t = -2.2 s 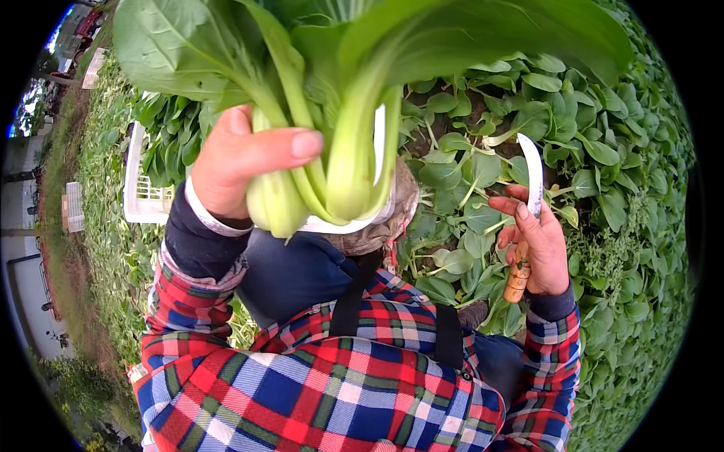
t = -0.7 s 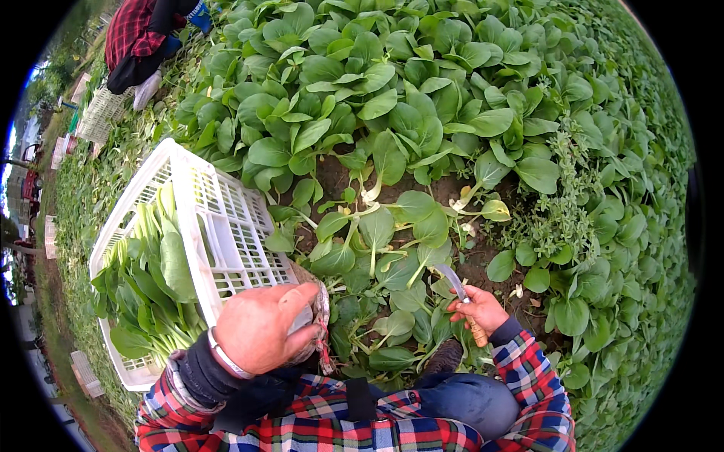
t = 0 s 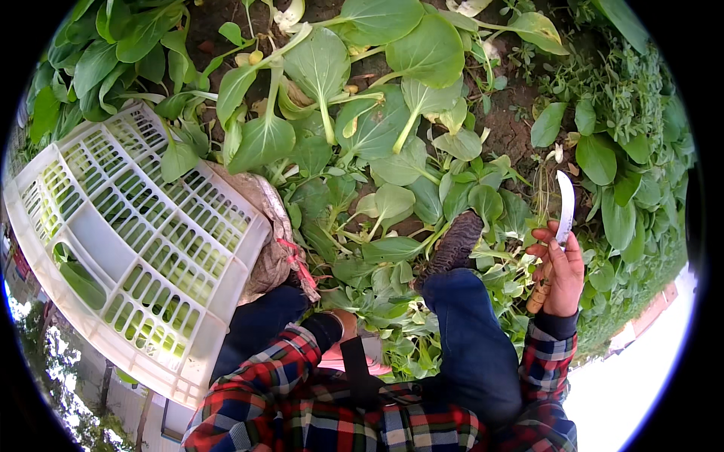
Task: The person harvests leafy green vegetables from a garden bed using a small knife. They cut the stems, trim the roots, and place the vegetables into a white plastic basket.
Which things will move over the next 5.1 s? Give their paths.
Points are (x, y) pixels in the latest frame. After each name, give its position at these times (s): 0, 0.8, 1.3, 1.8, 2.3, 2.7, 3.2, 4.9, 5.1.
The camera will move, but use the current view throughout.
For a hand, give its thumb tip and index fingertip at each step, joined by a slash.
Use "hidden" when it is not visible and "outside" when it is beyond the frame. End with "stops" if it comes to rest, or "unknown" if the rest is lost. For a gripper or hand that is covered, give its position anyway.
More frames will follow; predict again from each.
curved knife with wooden handle: (559, 242) (527, 321) (541, 367) (555, 369) (567, 319) (546, 300) hidden hidden hidden
low stool with pink cushion: (353, 357) (348, 355) (358, 360) (374, 342) (394, 342) (428, 290) (434, 259) stops
left hand: (354, 336)/(348, 324) (347, 372)/(349, 367) (372, 407)/(372, 399) (371, 388)/(376, 378) (395, 395)/(401, 385) (430, 300)/(426, 283) (518, 253)/(509, 234) (582, 221)/(582, 218) (579, 218)/(579, 218)
right hand: (554, 241)/(552, 223) (521, 321)/(524, 309) (529, 374)/(538, 361) (549, 369)/(556, 355) (563, 321)/(564, 310) (546, 302)/(543, 297) (530, 259)/(528, 254) (543, 232)/(542, 228) (549, 233)/(548, 232)

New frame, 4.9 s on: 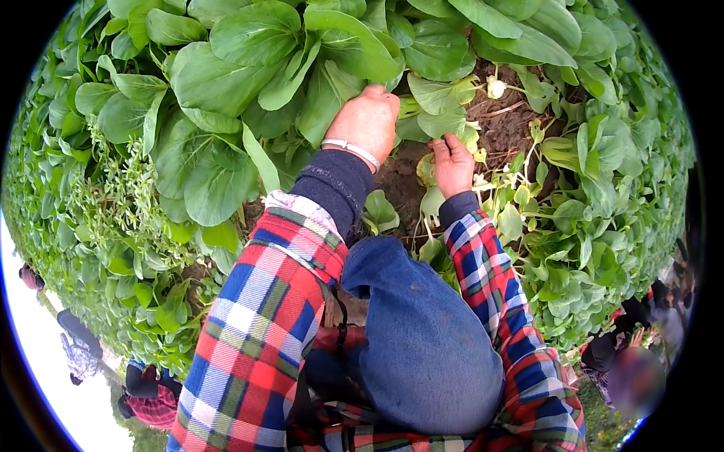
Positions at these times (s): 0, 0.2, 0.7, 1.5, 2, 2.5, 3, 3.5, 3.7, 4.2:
curved knife with wooden handle: hidden hidden (441, 160) (384, 99) (348, 67) (358, 67) (344, 56) (356, 88) (359, 91) (382, 161)
bunch of bok choy: (400, 108) (395, 113) (370, 154) (358, 186) (253, 82) (251, 102) (259, 111) (230, 162) (235, 214) (266, 303)
left hand: (380, 118)/(388, 103) (375, 125)/(385, 112) (349, 168)/(360, 149) (367, 196)/(348, 175) (264, 89)/(236, 56) (266, 106)/(244, 94) (278, 116)/(257, 105) (247, 160)/(230, 145) (252, 229)/(231, 209) (262, 325)/(262, 314)
right hand: (434, 141)/(435, 134) (431, 139)/(427, 142) (445, 159)/(436, 153) (381, 116)/(379, 111) (343, 79)/(346, 73) (352, 74)/(356, 65) (341, 66)/(345, 63) (357, 76)/(346, 87) (364, 111)/(355, 85) (374, 158)/(369, 154)

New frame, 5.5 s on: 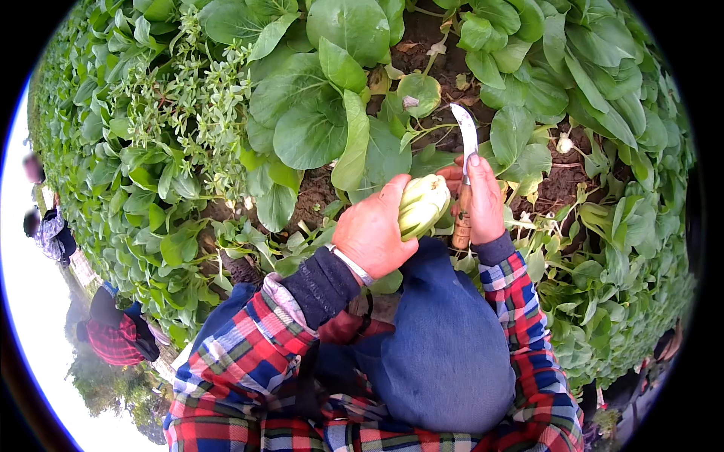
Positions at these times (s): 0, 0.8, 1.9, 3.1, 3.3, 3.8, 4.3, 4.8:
curved knife with wooden handle: (467, 179) (404, 123) (383, 116) (439, 153) (428, 163) (422, 136) (404, 123) (445, 74)
bunch of bok choy: (402, 215) (301, 146) (301, 162) (335, 197) (346, 191) (357, 190) (365, 189) (352, 116)
left hand: (413, 233)/(406, 177) (312, 168)/(297, 124) (317, 185)/(307, 145) (381, 240)/(376, 173) (380, 229)/(383, 168) (359, 188)/(362, 135) (370, 190)/(358, 141) (389, 111)/(409, 46)
right hand: (471, 160)/(458, 161) (398, 128)/(398, 114) (382, 121)/(383, 109) (413, 166)/(413, 132) (405, 173)/(401, 151) (399, 131)/(402, 134) (387, 124)/(392, 125) (431, 72)/(432, 68)

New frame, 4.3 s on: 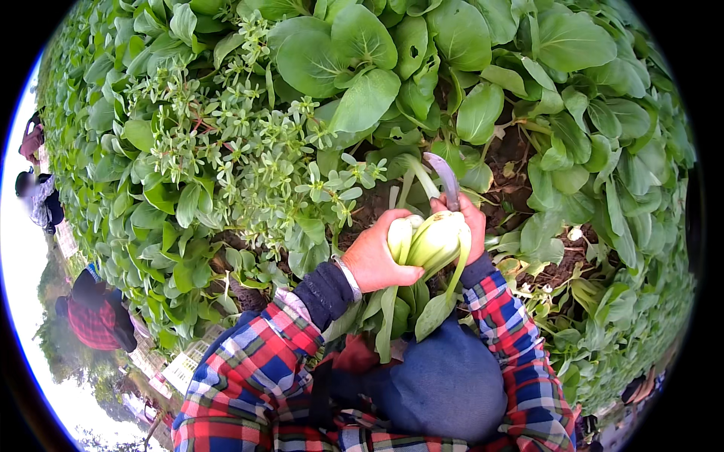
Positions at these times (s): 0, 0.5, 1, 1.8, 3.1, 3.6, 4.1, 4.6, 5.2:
curved knife with wooden handle: (454, 203) (498, 157) (474, 150) (463, 140) (408, 99) (403, 96) (400, 128) (295, 110) (117, 393)
bunch of bok choy: (413, 269) (419, 201) (367, 159) (359, 199) (296, 151) (296, 161) (298, 177) (221, 230) (185, 436)
left hand: (419, 272)/(412, 217) (455, 205)/(488, 140) (390, 165)/(390, 117) (391, 206)/(423, 131) (326, 149)/(310, 114) (330, 156)/(315, 120) (318, 188)/(300, 136) (261, 267)/(216, 202) outside/(115, 365)
right hand: (438, 200)/(441, 201) (486, 152)/(486, 146) (470, 154)/(475, 142) (457, 147)/(460, 134) (404, 111)/(407, 101) (398, 103)/(403, 94) (395, 135)/(394, 132) (285, 164)/(275, 104) (144, 401)/(129, 362)

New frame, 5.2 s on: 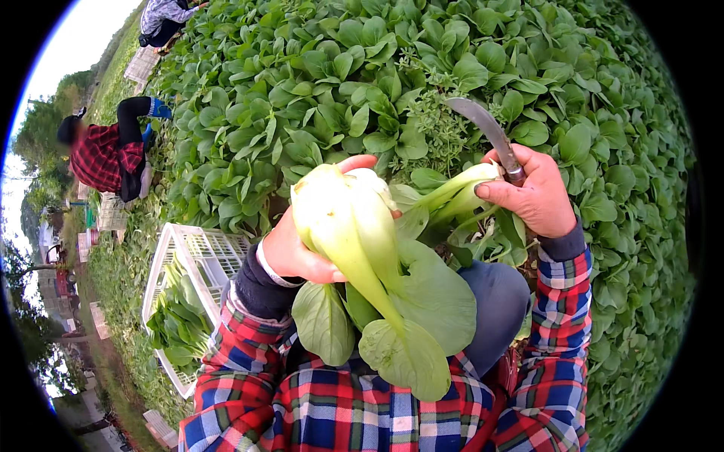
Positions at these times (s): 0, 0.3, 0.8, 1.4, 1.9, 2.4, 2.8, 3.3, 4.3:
curved knife with wooden handle: (512, 169) (456, 233) (409, 324) (324, 315) (349, 278) (346, 237) (282, 273) (274, 263) (249, 259)
bunch of bok choy: (373, 258) (339, 355) (284, 397) (260, 382) (271, 339) (238, 306) (209, 301) (212, 293) (197, 304)
left hand: (346, 275)/(364, 153) (342, 334)/(358, 243) (302, 364)/(319, 304) (319, 335)/(292, 275) (324, 319)/(285, 254) (263, 295)/(271, 250) (237, 289)/(256, 249) (255, 289)/(246, 230) (216, 295)/(203, 272)
right hand: (481, 187)/(487, 168) (418, 262)/(426, 235) (382, 359)/(377, 310) (300, 356)/(287, 264) (316, 288)/(324, 254) (329, 229)/(333, 219) (269, 304)/(278, 256) (262, 292)/(280, 232) (237, 293)/(262, 239)

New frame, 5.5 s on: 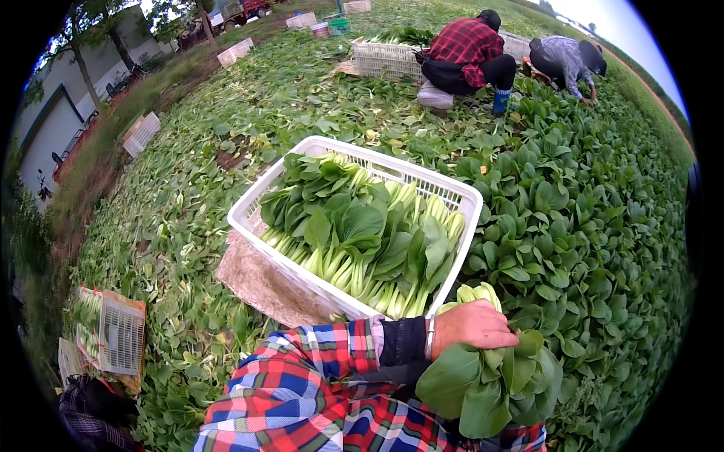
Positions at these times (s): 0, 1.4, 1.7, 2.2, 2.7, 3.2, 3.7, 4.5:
curved knife with wooden handle: hidden (513, 359) (517, 356) (578, 383) outside (516, 440) (508, 449) (505, 451)
bunch of bok choy: (484, 356) (284, 221) (289, 220) (289, 220) hidden hidden hidden hidden
left hand: (492, 348)/(513, 339) (305, 238)/(299, 234) (324, 235)/(299, 221) (314, 229)/(302, 216) (533, 295)/(546, 286) (511, 423)/(518, 420) (517, 444)/(522, 445) (526, 419)/(526, 417)
right hand: (518, 341)/(505, 330) (522, 340)/(507, 340) (523, 339)/(513, 339) (576, 381)/(584, 368) outside (515, 440)/(516, 437) (507, 449)/(511, 446) (506, 444)/(507, 442)

